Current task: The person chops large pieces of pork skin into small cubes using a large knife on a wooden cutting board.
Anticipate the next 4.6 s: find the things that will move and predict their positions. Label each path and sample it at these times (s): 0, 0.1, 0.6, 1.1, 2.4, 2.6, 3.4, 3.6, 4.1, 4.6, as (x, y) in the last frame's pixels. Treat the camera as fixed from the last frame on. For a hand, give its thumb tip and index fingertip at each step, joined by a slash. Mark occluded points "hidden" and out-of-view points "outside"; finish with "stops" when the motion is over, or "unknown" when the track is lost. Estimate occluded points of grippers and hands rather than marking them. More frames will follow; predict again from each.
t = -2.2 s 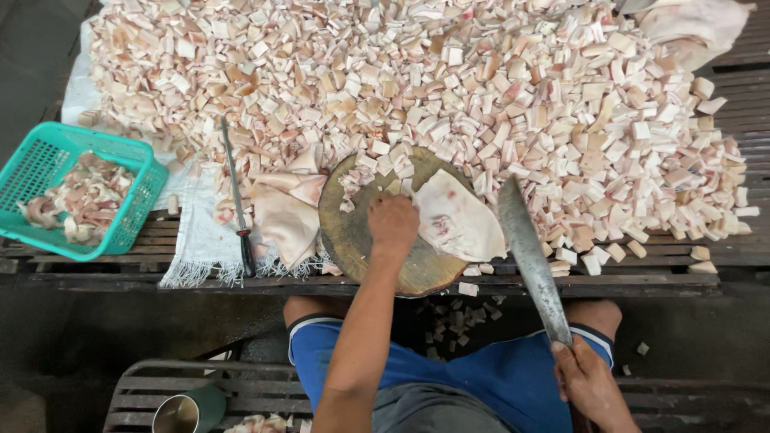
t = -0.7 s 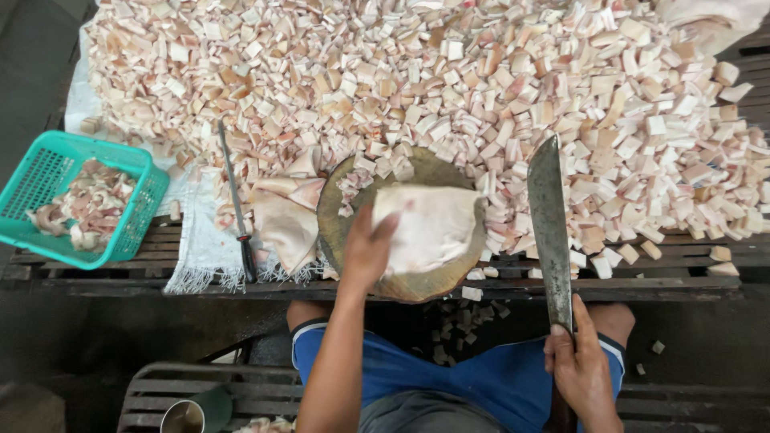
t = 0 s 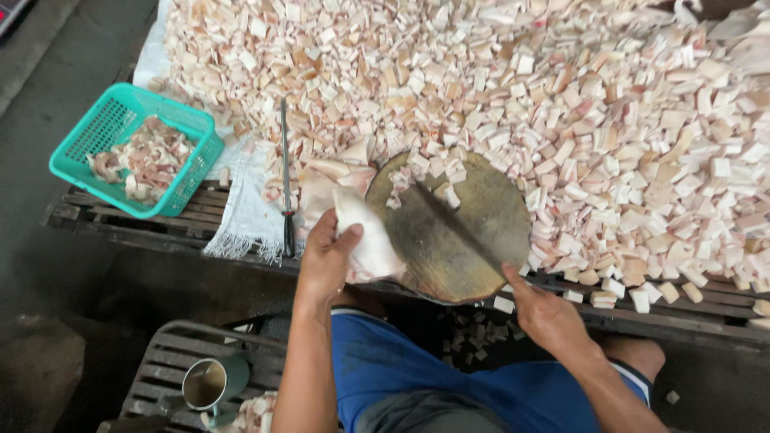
large machete knife: (460, 231) (499, 208) (517, 225) (493, 234) (499, 295) (500, 276) (494, 260) (509, 240) (532, 235) (492, 246)
pale pork skin slab: (367, 238) (388, 217) (455, 244) (458, 245) (439, 257) (435, 260) (425, 271) (444, 257) (446, 258) (455, 261)
left hand: (360, 225)/(361, 207) (383, 209)/(384, 190) (426, 260)/(425, 250) (431, 255)/(422, 254) (417, 259)/(416, 248) (418, 267)/(416, 256) (429, 265)/(434, 250) (441, 227)/(435, 219) (470, 157)/(445, 130) (445, 249)/(444, 225)
right hand: (525, 299)/(516, 265) (559, 278)/(552, 248) (547, 316)/(556, 277) (534, 328)/(541, 285) (561, 393)/(551, 350) (544, 370)/(551, 329) (540, 344)/(542, 309) (551, 327)/(554, 290) (548, 325)/(565, 288) (527, 343)/(535, 301)

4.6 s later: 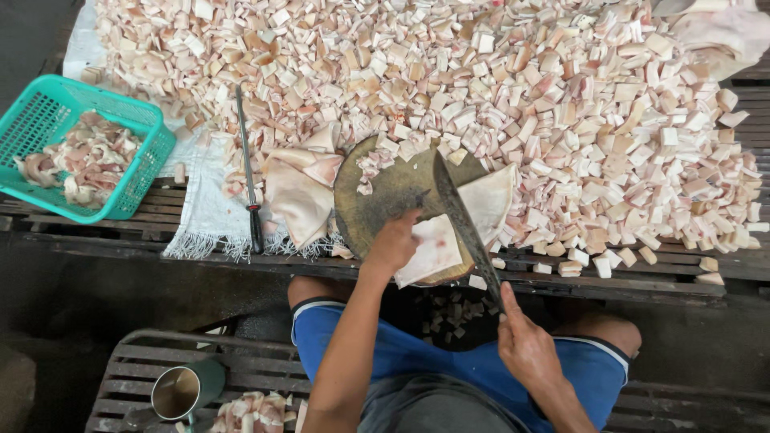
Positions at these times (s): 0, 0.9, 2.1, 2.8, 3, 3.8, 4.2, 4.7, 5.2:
large machete knife: (466, 231) (441, 239) (590, 137) (429, 231) (462, 200) (451, 231) (449, 235) (294, 208) (284, 193)
honing steel with black and red handle: (248, 171) (248, 171) (248, 171) (248, 171) (248, 171) (248, 171) (248, 171) (254, 146) (249, 154)
pale pork skin slab: (431, 249) (431, 249) (416, 236) (425, 253) (423, 244) (415, 237) (403, 233) stops
left hand: (421, 238)/(418, 214) (416, 255)/(411, 247) (392, 237)/(382, 229) (412, 247)/(415, 243) (410, 249)/(408, 244) (408, 231)/(394, 214) (343, 228)/(342, 225) (277, 208)/(277, 211) (275, 217)/(271, 224)
right hand: (504, 324)/(509, 282) (485, 325)/(483, 286) (538, 301)/(573, 288) (467, 300)/(467, 260) (503, 311)/(514, 274) (477, 313)/(482, 281) (477, 339)/(481, 334) (357, 264)/(361, 247) (341, 246)/(347, 232)

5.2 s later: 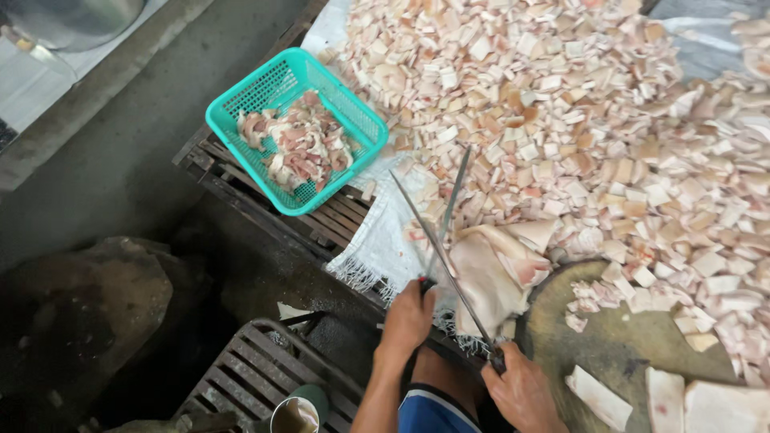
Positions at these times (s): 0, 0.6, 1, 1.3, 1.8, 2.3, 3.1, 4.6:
large machete knife: (448, 267) (593, 328) (548, 364) (515, 391) outside (537, 394) outside outside
honing steel with black and red handle: (443, 229) (616, 397) (605, 390) outside outside outside outside outside
left hand: (430, 292)/(420, 293) (495, 423)/(489, 418) (503, 418)/(497, 404) outside outside outside outside outside
right hand: (489, 363)/(501, 347) outside unknown

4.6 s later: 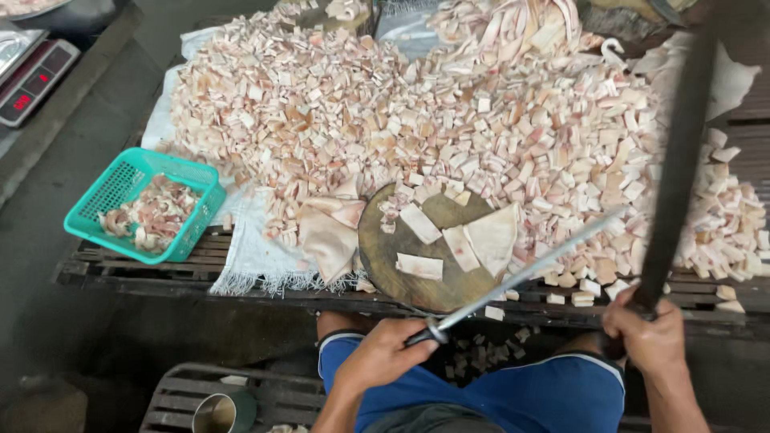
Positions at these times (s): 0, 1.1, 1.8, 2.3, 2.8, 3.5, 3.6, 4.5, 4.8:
large machete knife: (680, 168) (713, 202) (599, 244) (441, 261) (485, 255) (468, 244) (468, 244) (469, 238) (469, 236)
honing steel with black and red handle: (515, 279) (546, 283) (463, 269) (423, 197) (370, 177) (363, 192) stops
pale pork skin slab: (420, 266) (420, 266) (420, 266) (420, 266) (420, 266) (440, 270) (446, 265) (443, 269) (439, 273)
left hand: (431, 343)/(429, 337) (461, 332)/(458, 326) (405, 330)/(405, 329) (394, 251)/(390, 250) (367, 229)/(355, 228) (435, 274)/(440, 259) (440, 272)/(444, 258) (423, 273)/(424, 271) (423, 273)/(424, 272)
right hand: (612, 309)/(616, 306) (587, 295)/(589, 294) (622, 318)/(640, 307) (483, 354)/(486, 345) (494, 345)/(497, 349) (498, 309)/(499, 302) (502, 313)/(506, 292) (516, 328)/(517, 292) (516, 322)/(518, 284)

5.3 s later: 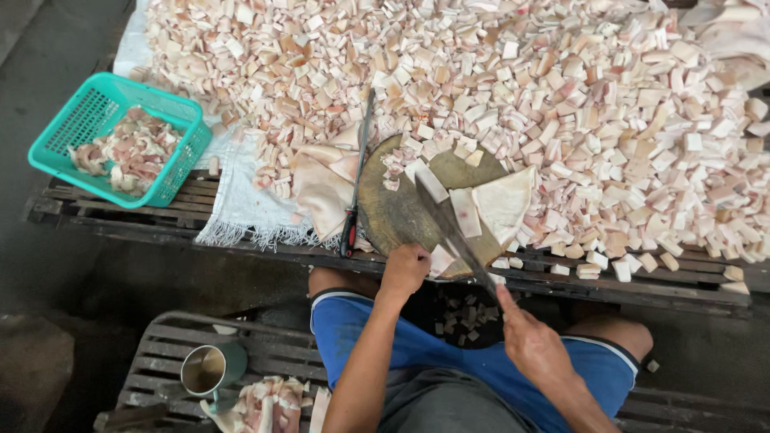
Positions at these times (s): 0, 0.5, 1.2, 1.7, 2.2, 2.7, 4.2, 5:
large machete knife: (455, 235) (440, 256) (476, 242) (501, 232) (495, 235) (477, 239) (499, 265) (487, 224)
rectangular pork skin strip: (430, 182) (430, 182) (430, 182) (428, 204) (460, 253) (460, 259) (459, 258) (446, 269)
left hand: (426, 261)/(428, 261) (428, 261)/(428, 260) (394, 186)/(408, 170) (416, 216)/(427, 188) (448, 280)/(449, 246) (448, 284)/(441, 254) (437, 288)/(442, 270) (434, 282)/(438, 271)
right hand: (507, 329)/(504, 290) (502, 339)/(490, 300) (533, 334)/(525, 295) (532, 319)/(540, 281) (524, 319)/(533, 280) (523, 329)/(523, 290) (529, 327)/(536, 294) (534, 326)/(540, 290)

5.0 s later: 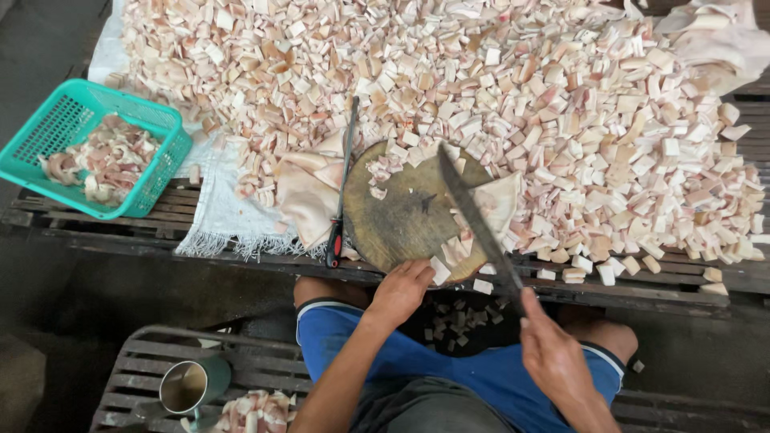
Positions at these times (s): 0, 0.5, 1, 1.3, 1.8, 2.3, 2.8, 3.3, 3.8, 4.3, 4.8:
large machete knife: (479, 224) (468, 238) (573, 236) (567, 245) (494, 276) (482, 249) (479, 228) (546, 142) (462, 232) (431, 230) hidden
triangular pork skin piece: (499, 204) (499, 204) (498, 209) (492, 211) (470, 176) (455, 134) (436, 249) (431, 245) (428, 248) (425, 241) (434, 238)
left hand: (425, 281)/(429, 271) (435, 278)/(435, 265) (485, 207)/(476, 185) (477, 211)/(472, 201) (457, 178)/(452, 171) (442, 148)/(438, 135) (420, 257)/(417, 251) (420, 255)/(419, 249) (426, 258)/(425, 245) (414, 241)/(398, 241) (410, 229)/(389, 220)
right hand: (525, 327)/(532, 291) (512, 323)/(516, 286) (570, 329)/(589, 297) (565, 335)/(583, 305) (540, 357)/(546, 327) (531, 336)/(528, 298) (516, 322)/(521, 285) (551, 297)/(571, 267) (510, 311)/(509, 274) (489, 306)/(485, 272) (517, 302)/(521, 278)

